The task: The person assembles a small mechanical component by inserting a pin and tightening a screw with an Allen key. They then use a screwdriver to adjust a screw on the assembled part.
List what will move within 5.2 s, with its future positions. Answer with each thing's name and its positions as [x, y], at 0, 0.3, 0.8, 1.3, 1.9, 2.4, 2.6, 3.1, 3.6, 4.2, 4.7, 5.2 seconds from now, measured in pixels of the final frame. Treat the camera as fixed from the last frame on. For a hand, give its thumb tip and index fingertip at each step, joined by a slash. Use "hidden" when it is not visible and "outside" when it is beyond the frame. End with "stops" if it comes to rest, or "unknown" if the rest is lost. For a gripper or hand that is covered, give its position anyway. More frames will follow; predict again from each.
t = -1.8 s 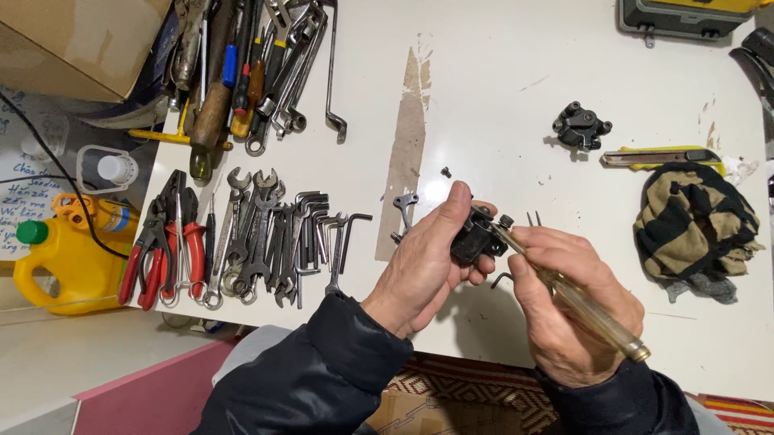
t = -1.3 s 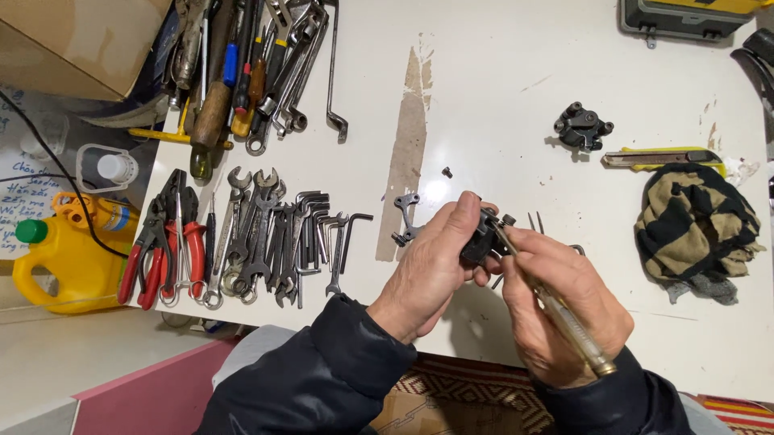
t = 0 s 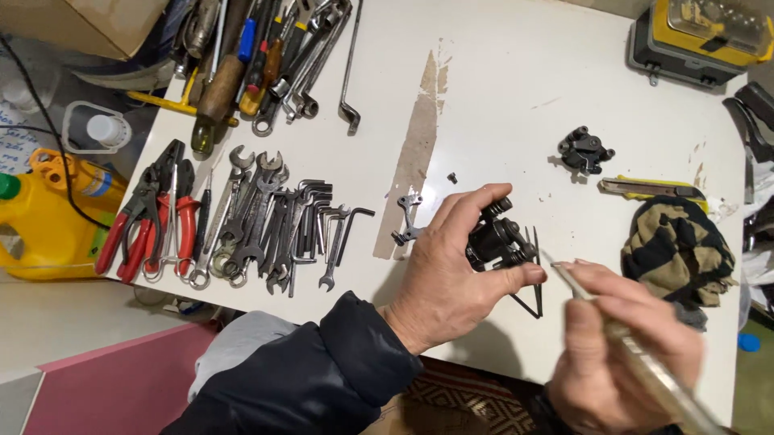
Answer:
black brake caliper: [498, 239] [497, 241] [494, 242] [493, 248] [494, 247] [499, 249] [495, 242] [509, 236] [525, 248] [507, 248] [489, 241] [521, 244]
clear-handled screwdriver: [629, 348] [576, 348] [525, 349] [579, 329] [552, 341] [569, 339] [610, 366] [674, 288] [707, 310] [698, 315] [645, 261] [617, 251]
left hand: [540, 273]/[507, 188] [515, 272]/[508, 196] [485, 276]/[502, 201] [495, 267]/[505, 223] [493, 272]/[505, 226] [491, 269]/[511, 229] [524, 269]/[500, 209] [537, 268]/[522, 203] [509, 224]/[538, 223] [487, 206]/[531, 231] [474, 191]/[513, 228] [528, 262]/[527, 225]
right hand: [572, 306]/[606, 299] [528, 296]/[550, 296] [498, 299]/[512, 296] [526, 281]/[551, 281] [507, 289]/[526, 291] [518, 291]/[540, 291] [546, 304]/[570, 305] [604, 272]/[615, 265] [592, 282]/[616, 276] [582, 280]/[602, 274] [609, 259]/[623, 246] [607, 272]/[630, 255]

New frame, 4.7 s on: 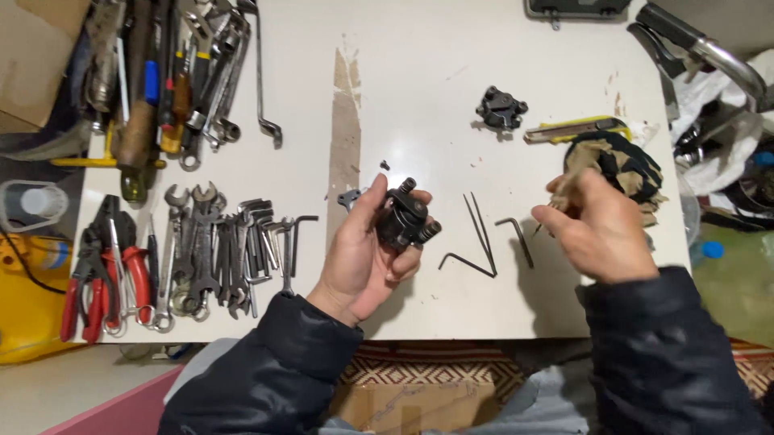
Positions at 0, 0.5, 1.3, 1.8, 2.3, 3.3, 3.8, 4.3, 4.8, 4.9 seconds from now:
black brake caliper: [405, 221] [428, 217] [429, 234] [417, 223] [416, 228] [430, 242] [433, 247] [433, 249] [432, 253] [432, 257]
clear-handled screwdriver: [559, 203] [546, 198] [522, 191] stops
thin black Allen key: [464, 261] [464, 261] [464, 261] [464, 261] [464, 261] [487, 214] [470, 232] [469, 231] [467, 243] [464, 245]
thicker dark Allen key: [518, 236] [518, 236] [507, 214] [488, 210] [509, 215] hidden hidden hidden [499, 210] [499, 210]
left hand: [377, 178]/[425, 203] [433, 232]/[435, 198] [465, 265]/[437, 184] [453, 244]/[427, 176] [456, 260]/[439, 194] [462, 282]/[463, 201] [468, 287]/[467, 214] [466, 288]/[468, 221] [461, 294]/[471, 229] [462, 300]/[473, 233]
right hand: [537, 207]/[550, 192] [549, 219]/[567, 198] [500, 232]/[507, 235] [492, 227]/[489, 210] [508, 233]/[515, 222] [502, 218]/[494, 202] [477, 237]/[471, 225] [477, 234]/[472, 221] [481, 242]/[472, 229] [483, 242]/[470, 231]

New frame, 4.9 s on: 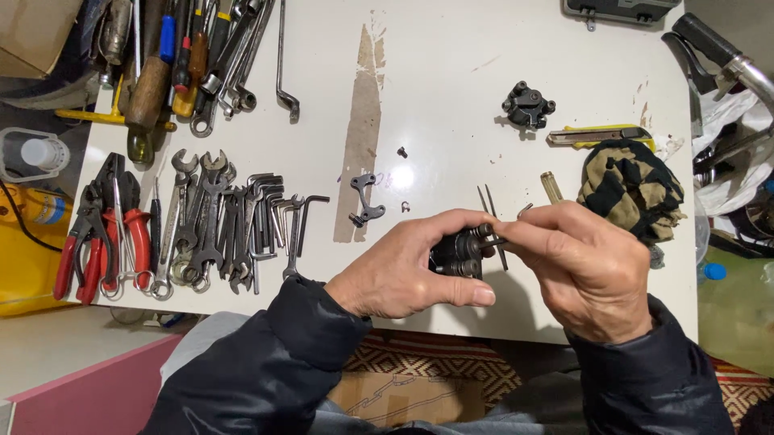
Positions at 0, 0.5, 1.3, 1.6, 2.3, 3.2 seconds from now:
thin black Allen key: [497, 242] [500, 244] [490, 237] [489, 248] [489, 242] [504, 259]
left hand: [490, 297]/[503, 230] [485, 277]/[481, 207] [488, 285]/[491, 233] [482, 298]/[500, 245] [480, 278]/[475, 212] [477, 275]/[470, 208]
right hand: [512, 240]/[502, 228] [496, 247]/[491, 248] [495, 246]/[489, 233] [504, 248]/[493, 236] [491, 249]/[481, 242] [500, 231]/[499, 247]

